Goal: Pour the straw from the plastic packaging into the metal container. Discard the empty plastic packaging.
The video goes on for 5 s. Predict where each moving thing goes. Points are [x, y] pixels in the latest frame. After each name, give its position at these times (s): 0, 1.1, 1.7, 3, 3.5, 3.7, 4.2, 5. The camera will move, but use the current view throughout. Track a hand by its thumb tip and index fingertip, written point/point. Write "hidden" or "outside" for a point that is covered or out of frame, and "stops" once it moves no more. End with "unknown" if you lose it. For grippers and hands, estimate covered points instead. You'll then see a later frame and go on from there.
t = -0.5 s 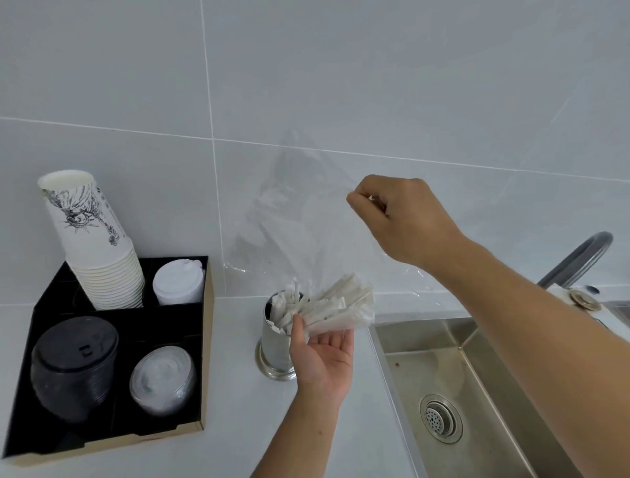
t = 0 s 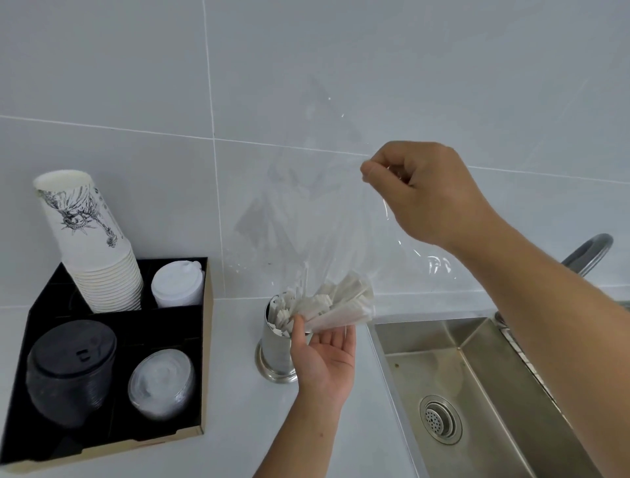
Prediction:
clear plastic bag: [330, 212] [331, 212] [327, 225] [456, 164] [556, 158] [540, 173] [483, 282] outside
bunch of paper-wrapped straws: [323, 306] [297, 311] [295, 305] [295, 303] [301, 298] stops
left hand: [304, 310]/[329, 308] [307, 305]/[331, 307] [301, 312]/[327, 310] [335, 311]/[341, 310] [334, 303]/[338, 299] [310, 300]/[313, 305] [276, 312]/[271, 293] outside
right hand: [368, 161]/[371, 185] [370, 156]/[373, 177] [364, 177]/[358, 190] [576, 90]/[545, 114] outside outside outside/[629, 236] outside

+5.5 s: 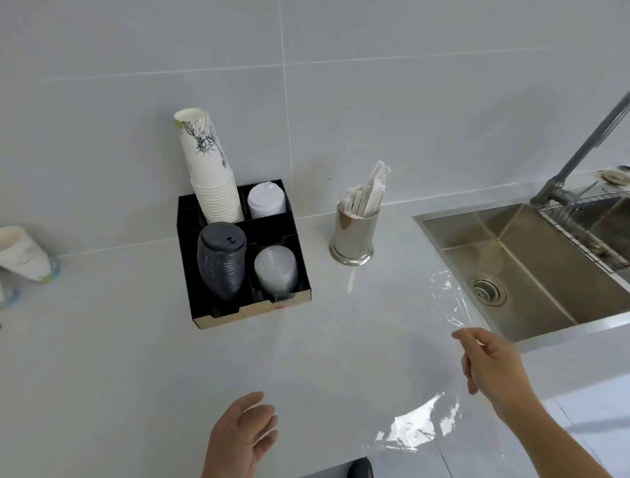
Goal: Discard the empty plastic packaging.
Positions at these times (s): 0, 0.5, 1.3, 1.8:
clear plastic bag: [369, 365] [345, 391] [319, 385] [291, 385]
left hand: [271, 412]/[267, 400] [246, 426]/[251, 433] [224, 448]/[230, 452] [204, 441]/[186, 412]
right hand: [461, 337]/[449, 341] [424, 360]/[416, 364] [418, 404]/[414, 410] [389, 400]/[394, 377]

